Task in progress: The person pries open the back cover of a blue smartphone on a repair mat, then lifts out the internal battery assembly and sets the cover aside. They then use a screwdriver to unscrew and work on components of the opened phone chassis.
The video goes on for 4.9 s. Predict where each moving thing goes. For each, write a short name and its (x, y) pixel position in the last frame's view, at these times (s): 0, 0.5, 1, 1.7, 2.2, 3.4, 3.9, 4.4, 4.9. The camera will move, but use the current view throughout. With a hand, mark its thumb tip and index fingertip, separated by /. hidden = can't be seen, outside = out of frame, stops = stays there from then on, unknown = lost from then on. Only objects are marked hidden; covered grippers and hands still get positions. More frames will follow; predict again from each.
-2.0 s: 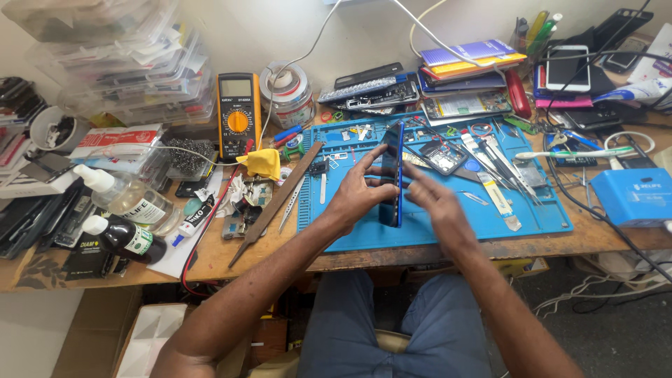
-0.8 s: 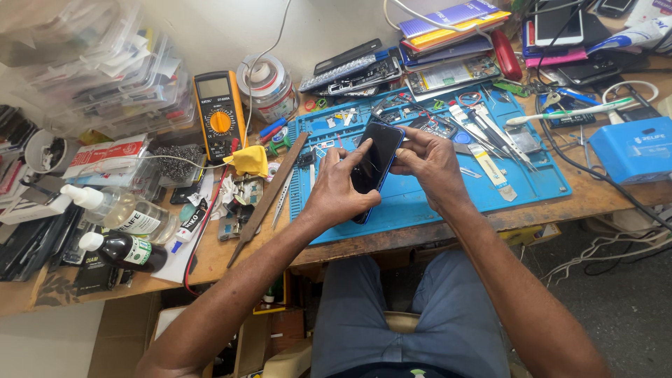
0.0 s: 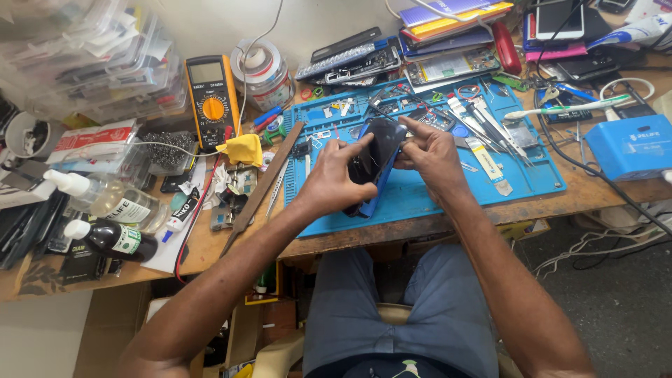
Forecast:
smartphone body with screen and battery: (374, 165) (351, 162) (332, 153) (293, 176) (285, 185) (378, 196) stops
blue phone back cover: (384, 178) (376, 174) (390, 177) (394, 117) (310, 118) (304, 137) stops
left hand: (372, 192)/(368, 134) (347, 169)/(353, 134) (316, 154)/(346, 147) (293, 180)/(312, 160) (297, 188)/(301, 164) (349, 228)/(340, 183) (357, 224)/(346, 180) (349, 210)/(348, 184) (337, 225)/(345, 189)
right hand: (401, 145)/(398, 117) (405, 148)/(401, 128) (419, 148)/(417, 131) (431, 90)/(426, 70) (346, 108)/(354, 81) (422, 208)/(410, 152) (448, 194)/(441, 168) (418, 190)/(407, 159) (431, 185)/(435, 148)

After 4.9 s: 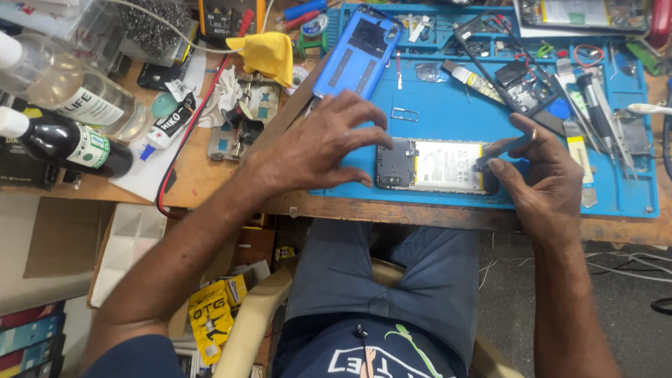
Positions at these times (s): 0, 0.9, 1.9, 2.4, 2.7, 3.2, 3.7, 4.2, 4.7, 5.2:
dark grey precision screwdriver: (598, 116) (598, 116) (598, 116) (598, 116) (598, 116) (598, 116) (598, 116) (598, 116) (598, 124) (667, 86)
left hand: (365, 184)/(389, 145) (361, 194)/(376, 164) (362, 353)/(398, 340) outside unknown
right hand: (488, 164)/(512, 120) (517, 178)/(533, 145) (427, 285)/(421, 276) (434, 283)/(429, 275) (434, 285)/(430, 276) (436, 286)/(431, 277) (643, 262)/(641, 245) (610, 171)/(626, 150) (601, 120)/(610, 107) outside/(663, 69)

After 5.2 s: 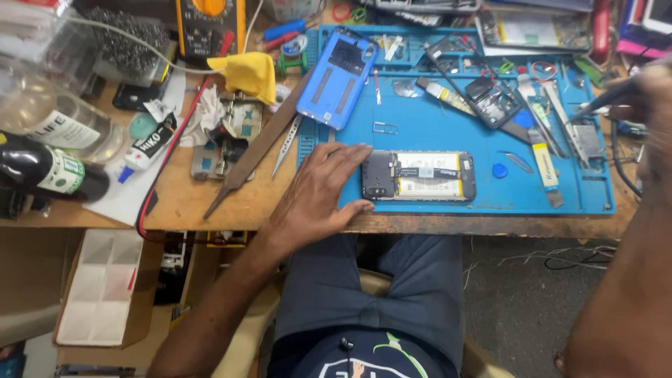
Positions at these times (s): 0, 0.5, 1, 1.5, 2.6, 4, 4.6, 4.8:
dark grey precision screwdriver: (611, 98) (435, 163) (426, 169) (414, 170) (421, 170) (418, 168) (418, 165) (441, 153)
left hand: (368, 206)/(367, 146) (373, 205)/(379, 154) (374, 203)/(378, 152) (365, 188)/(370, 136) (410, 183)/(425, 145) (315, 175)/(309, 173) (332, 213)/(350, 199) (375, 192)/(383, 175)
right hand: (618, 83)/(606, 82) (429, 176)/(473, 133) (422, 182)/(452, 141) (422, 185)/(430, 141) (408, 178)/(417, 133) (413, 181)/(425, 131) (415, 179)/(437, 120) (427, 163)/(484, 105)

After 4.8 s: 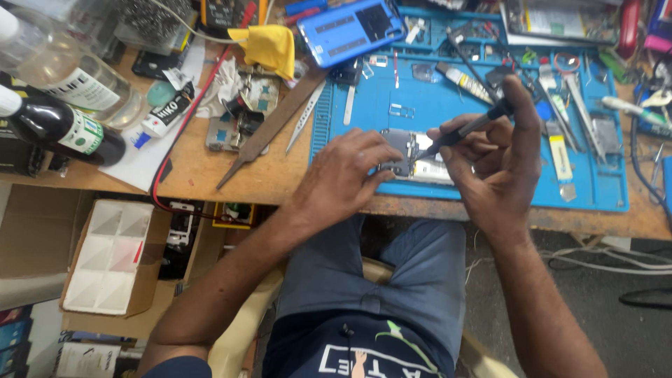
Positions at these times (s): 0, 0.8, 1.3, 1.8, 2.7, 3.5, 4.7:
dark grey precision screwdriver: (462, 130) (445, 138) (429, 132) (438, 126) (438, 127) (454, 120) (429, 108)
left hand: (387, 175)/(395, 159) (378, 183)/(383, 130) (400, 149)/(421, 98) (435, 160)/(462, 92) (429, 157)/(448, 95) (389, 168)/(392, 138) (418, 122)/(437, 63)
right hand: (441, 148)/(506, 89) (430, 154)/(471, 104) (417, 151)/(439, 97) (432, 141)/(440, 95) (427, 144)/(446, 95) (435, 137)/(485, 83) (428, 114)/(439, 60)

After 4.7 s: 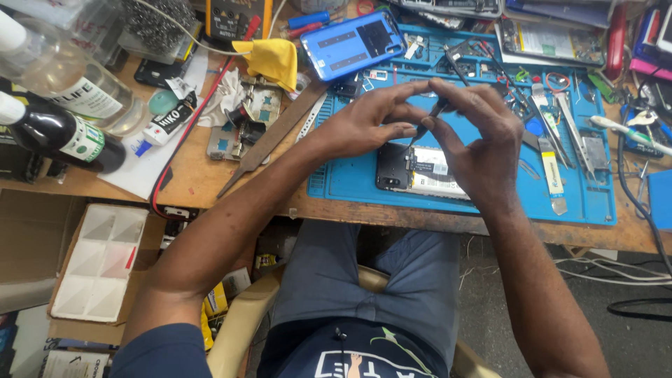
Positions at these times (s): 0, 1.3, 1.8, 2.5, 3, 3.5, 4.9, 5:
dark grey precision screwdriver: (427, 123) (435, 116) (435, 119) (486, 110) (442, 142) (443, 149) (442, 143) (456, 136)
left hand: (416, 135)/(435, 79) (425, 143)/(438, 102) (414, 132)/(430, 99) (365, 141)/(366, 139) (382, 200)/(393, 136) (386, 198)/(391, 137) (399, 146)/(411, 131) (394, 151)/(403, 145)
right hand: (426, 128)/(438, 78) (423, 136)/(443, 80) (427, 134)/(452, 76) (445, 132)/(509, 89) (429, 154)/(474, 109) (431, 160)/(467, 118) (431, 156)/(469, 104) (437, 150)/(489, 99)

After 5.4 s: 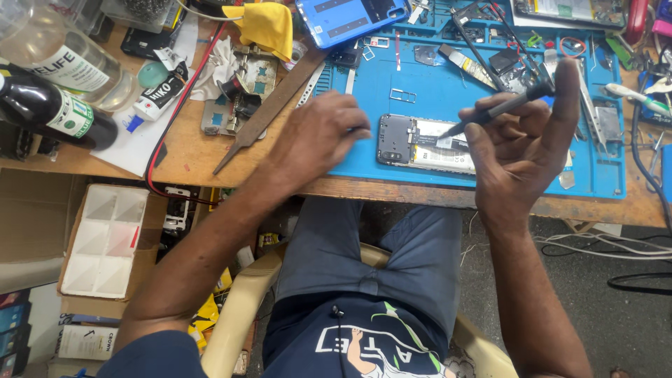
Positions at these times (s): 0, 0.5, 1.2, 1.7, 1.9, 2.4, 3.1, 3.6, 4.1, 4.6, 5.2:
dark grey precision screwdriver: (498, 109) (502, 145) (494, 145) (493, 145) (492, 145) (486, 143) (485, 142) (490, 127) (433, 120) (417, 111) (417, 108)
left hand: (365, 135)/(367, 133) (395, 146)/(408, 151) (404, 142)/(405, 140) (403, 150)/(404, 145) (405, 148)/(402, 138) (394, 152)/(398, 140) (380, 180)/(409, 155) (364, 171)/(376, 123) (382, 169)/(382, 103) (385, 142)/(400, 84) (416, 133)/(435, 63)
right hand: (473, 125)/(558, 86) (486, 155)/(574, 131) (475, 158)/(560, 131) (473, 159)/(559, 132) (473, 159)/(559, 131) (469, 155)/(556, 123) (470, 155)/(555, 124) (464, 145)/(547, 113) (419, 129)/(467, 93) (406, 124)/(438, 74) (421, 115)/(432, 63)

